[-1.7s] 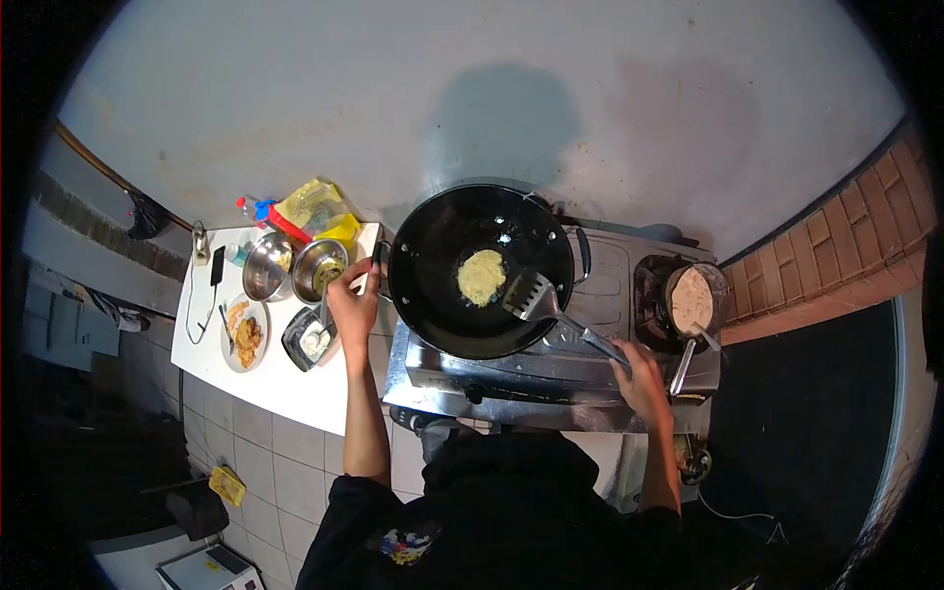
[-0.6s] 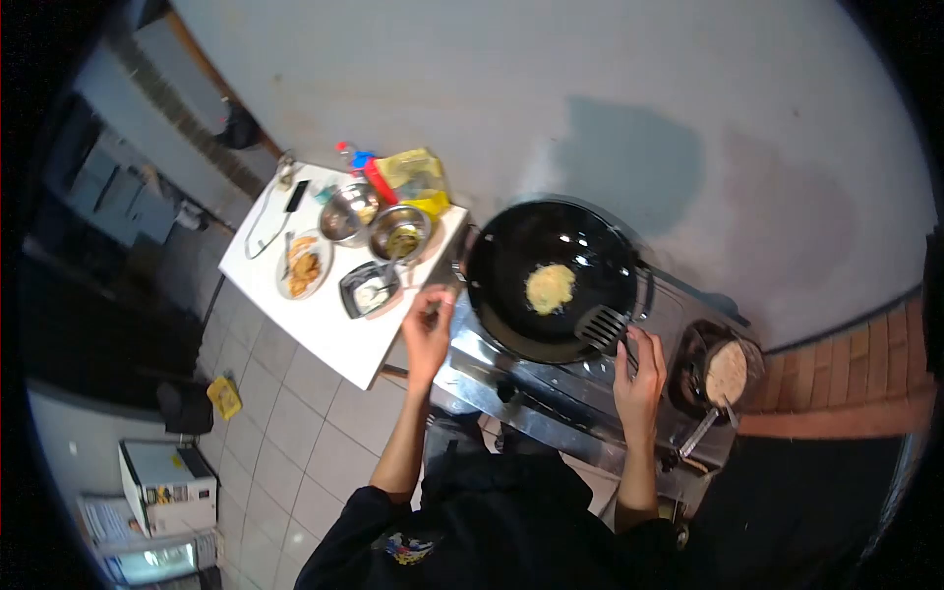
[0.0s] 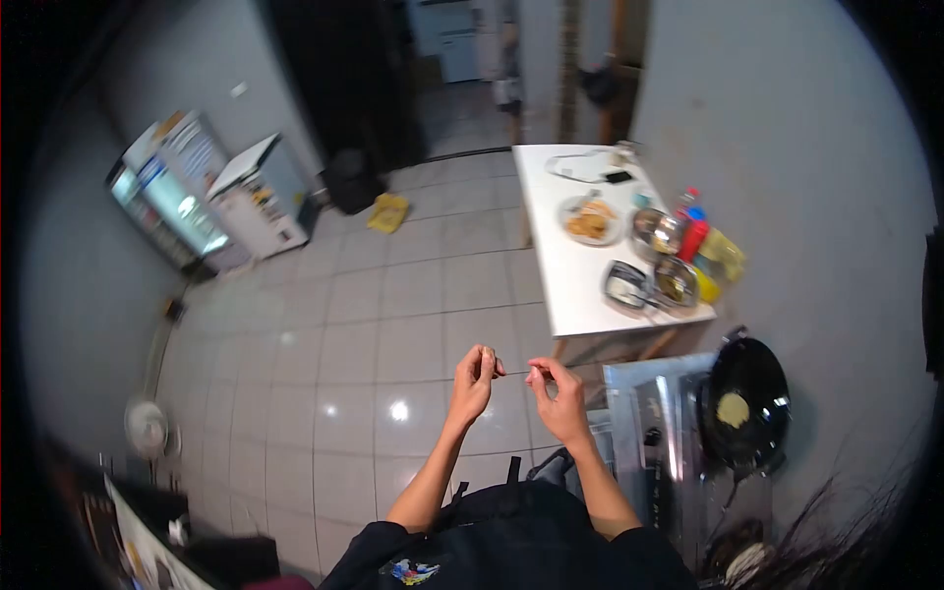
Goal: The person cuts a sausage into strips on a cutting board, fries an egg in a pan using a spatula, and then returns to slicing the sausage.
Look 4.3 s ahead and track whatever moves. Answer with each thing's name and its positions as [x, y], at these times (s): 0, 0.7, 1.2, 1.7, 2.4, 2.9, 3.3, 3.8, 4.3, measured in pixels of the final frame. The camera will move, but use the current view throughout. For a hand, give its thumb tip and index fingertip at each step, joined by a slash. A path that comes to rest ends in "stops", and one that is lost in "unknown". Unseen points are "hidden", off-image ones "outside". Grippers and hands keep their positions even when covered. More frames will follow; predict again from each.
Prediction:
left hand: [488, 348]/[496, 363] [262, 523]/[272, 520] [236, 580]/[242, 581] outside outside outside outside outside outside
right hand: [534, 372]/[533, 364] [248, 503]/[248, 505] [224, 570]/[228, 567] outside outside outside outside stops

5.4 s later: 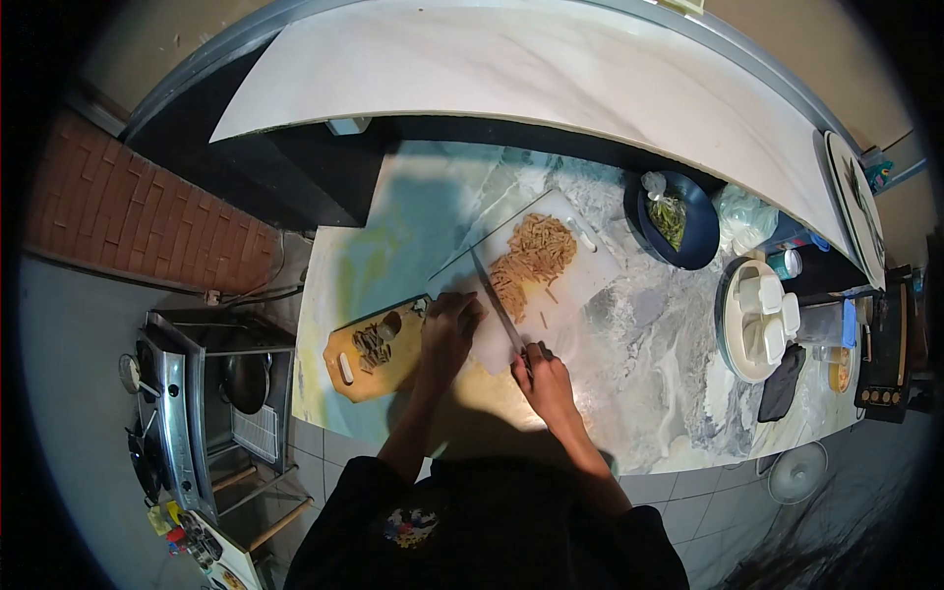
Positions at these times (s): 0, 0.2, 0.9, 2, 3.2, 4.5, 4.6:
right hand: [519, 361]/[526, 344] [514, 360]/[522, 351] [511, 361]/[521, 362] [505, 356]/[519, 362] [505, 358]/[517, 362] stops

